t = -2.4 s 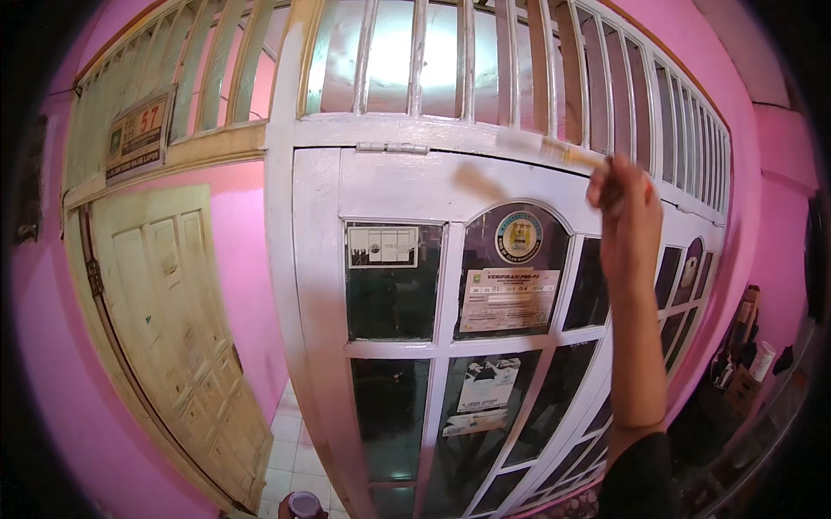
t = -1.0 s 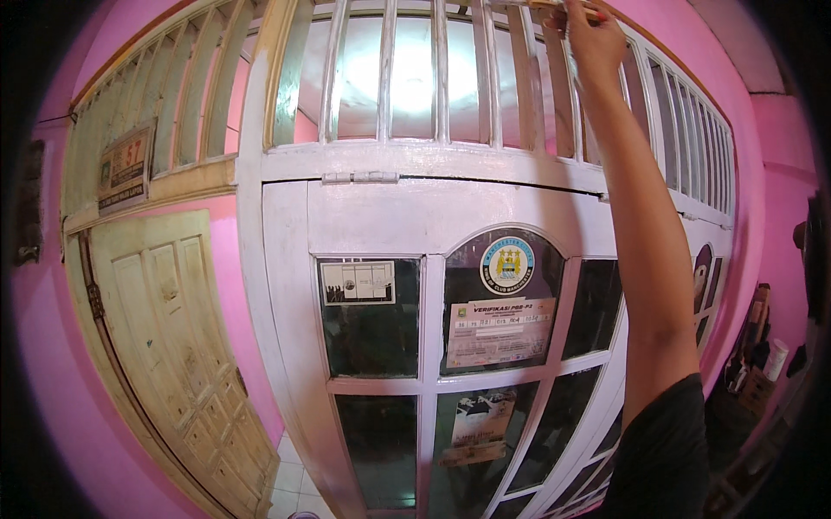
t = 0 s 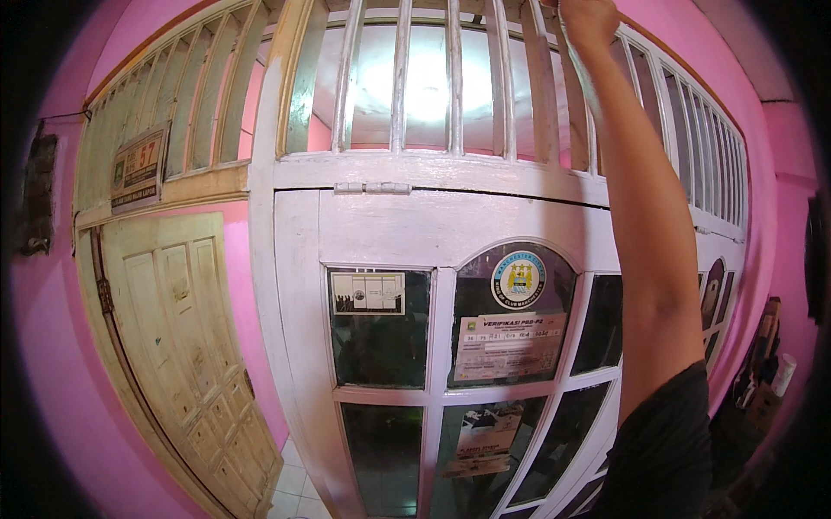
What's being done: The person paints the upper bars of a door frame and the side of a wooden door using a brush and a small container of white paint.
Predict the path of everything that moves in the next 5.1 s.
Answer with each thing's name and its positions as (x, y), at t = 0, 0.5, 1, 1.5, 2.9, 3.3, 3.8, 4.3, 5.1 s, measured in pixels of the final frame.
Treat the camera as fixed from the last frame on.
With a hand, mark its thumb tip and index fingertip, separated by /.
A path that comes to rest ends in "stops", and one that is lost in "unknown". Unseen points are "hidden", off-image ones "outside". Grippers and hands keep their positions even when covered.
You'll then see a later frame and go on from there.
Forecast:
wooden-handled paintbrush: (551, 3) (549, 7) (547, 12) (537, 38) (550, 127) (561, 49) (560, 53) (548, 47) (557, 24)
right hand: outside outside outside (561, 31)/(557, 34) (576, 106)/(575, 106) (578, 38)/(575, 44) (576, 45)/(580, 52) (569, 36)/(565, 46) (563, 0)/(559, 6)

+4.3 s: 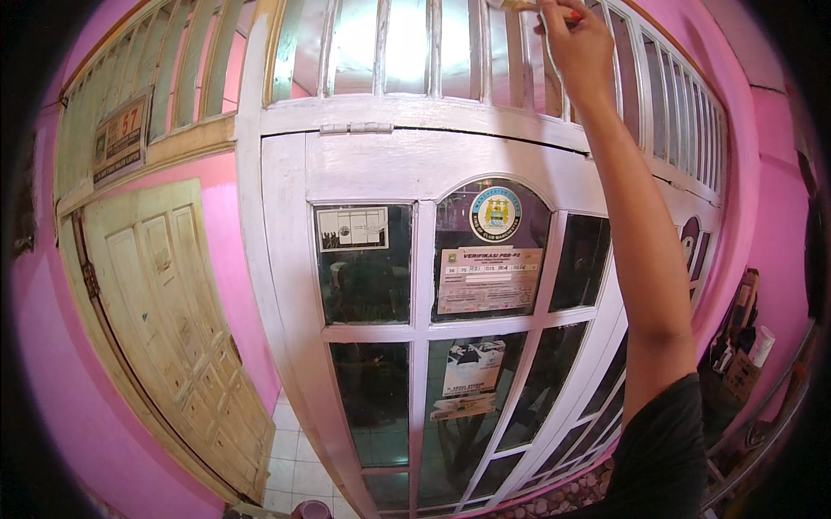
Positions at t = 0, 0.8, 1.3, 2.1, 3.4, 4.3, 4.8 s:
wooden-handled paintbrush: (530, 5) outside outside (566, 21) outside outside outside
small paint container: (313, 511) (304, 504) (312, 494) (320, 484) (329, 489) hidden hidden
left hand: outside/(308, 504) (326, 515)/(296, 499) (340, 508)/(310, 493) (345, 499)/(319, 484) (353, 503)/(331, 488) (346, 491)/(326, 477) (342, 492)/(321, 478)
right hand: outside/(547, 5) outside outside (588, 8)/(591, 16) outside outside outside

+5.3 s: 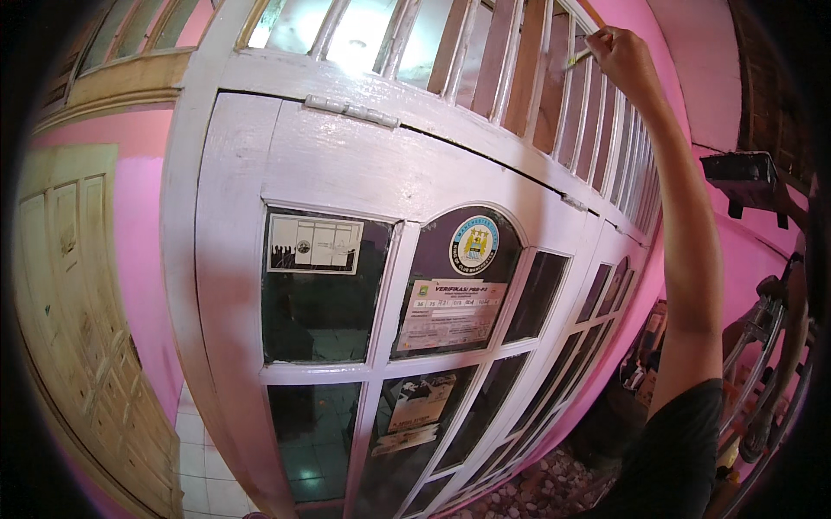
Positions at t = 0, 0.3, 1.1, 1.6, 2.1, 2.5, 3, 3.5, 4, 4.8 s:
wooden-handled paintbrush: (582, 54) (578, 54) (568, 94) (571, 105) (574, 87) (571, 97) (564, 131) (577, 116) (565, 61) (572, 103)
left hand: outside/(254, 516) outside/(259, 518) outside outside outside outside outside outside outside outside
right hand: (588, 34)/(596, 40) (584, 36)/(590, 36) (572, 67)/(585, 71) (580, 96)/(581, 95) (588, 76)/(590, 74) (582, 79)/(583, 79) (576, 115)/(576, 114) (593, 106)/(594, 106) (574, 47)/(576, 48) (590, 88)/(590, 94)

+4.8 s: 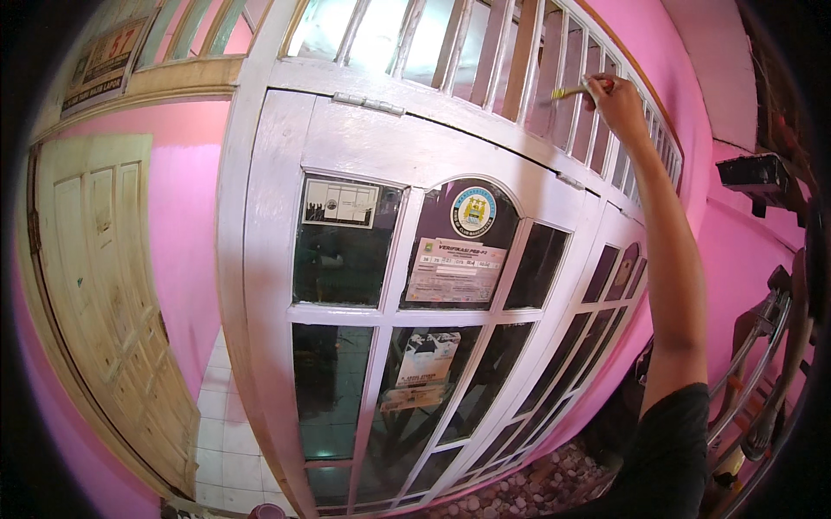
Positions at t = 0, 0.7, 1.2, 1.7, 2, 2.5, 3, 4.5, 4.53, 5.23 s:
wooden-handled paintbrush: (569, 92) (590, 20) (585, 39) (586, 142) (504, 332) (346, 491) (328, 507) (309, 510) (309, 509) (325, 500)
small paint container: (267, 513) (271, 510) (274, 509) (275, 511) (280, 517) outside outside (296, 516) (296, 516) (301, 511)
left hand: outside/(260, 508) outside/(259, 518) outside/(267, 511) outside/(269, 508) outside/(270, 507) outside outside outside/(294, 501) outside/(294, 500) outside/(299, 497)
right hand: (584, 77)/(587, 83) (600, 17)/(605, 22) (592, 32)/(600, 37) (605, 144)/(609, 144) (554, 344)/(541, 338) (368, 488)/(362, 483) (354, 502)/(351, 495) (312, 509)/(316, 500) (313, 508)/(317, 499) (329, 499)/(329, 491)

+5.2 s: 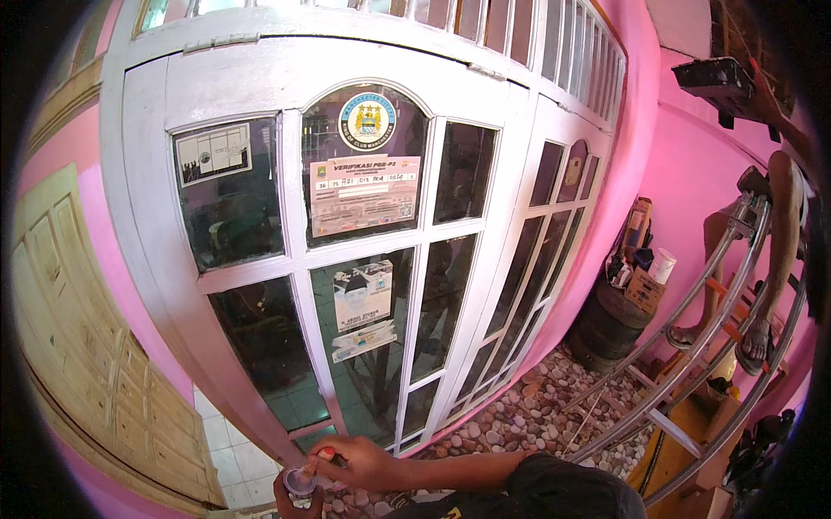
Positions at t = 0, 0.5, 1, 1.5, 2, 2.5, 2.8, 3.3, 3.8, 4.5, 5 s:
wooden-handled paintbrush: (313, 466) (322, 443) (331, 427) (310, 453) (306, 448) (331, 430) (318, 412) (440, 229) (532, 11) outside outside
small paint container: (300, 484) (295, 472) (290, 463) (296, 466) (295, 467) (294, 462) (286, 459) (290, 461) (300, 459) hidden hidden
left hand: (325, 488)/(293, 469) (316, 478)/(283, 460) (310, 472)/(272, 450) (315, 478)/(277, 452) (314, 478)/(275, 453) (313, 469)/(275, 448) (308, 463)/(273, 445) (313, 466)/(276, 445) (324, 471)/(291, 452) (313, 466)/(278, 453) (304, 465)/(271, 455)
right hand: (316, 464)/(314, 455) (343, 424)/(337, 420) (349, 399)/(344, 408) (321, 442)/(322, 436) (315, 436)/(317, 430) (350, 405)/(345, 413) (340, 387)/(334, 399) (482, 222)/(466, 230) (574, 18)/(563, 24) outside outside

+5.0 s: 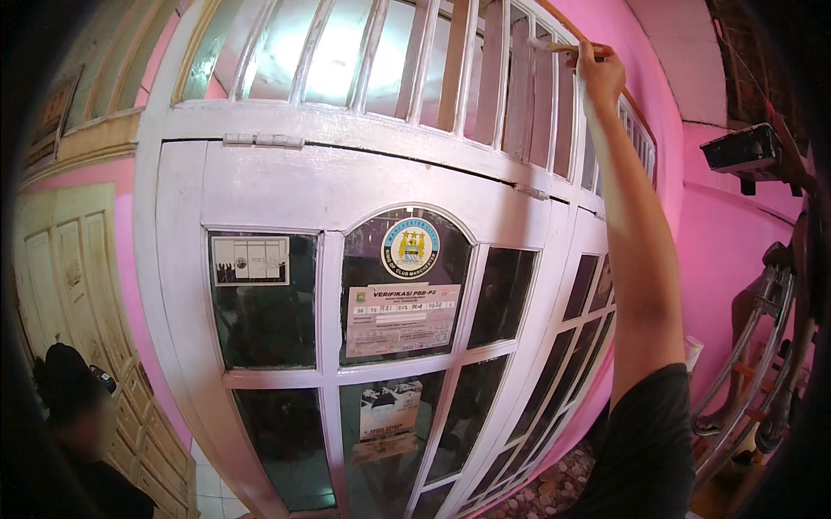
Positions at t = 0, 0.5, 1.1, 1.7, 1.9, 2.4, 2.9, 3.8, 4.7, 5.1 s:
wooden-handled paintbrush: (564, 48) (575, 58) (568, 85) (534, 84) (531, 118) (532, 126) (541, 136) (521, 98) (496, 76) (454, 73)
right hand: (584, 39)/(583, 49) (593, 56)/(589, 65) (588, 71)/(590, 78) (557, 74)/(557, 78) (550, 104)/(551, 109) (555, 105)/(557, 109) (567, 111)/(563, 118) (546, 82)/(538, 89) (514, 65)/(518, 69) (462, 69)/(472, 68)

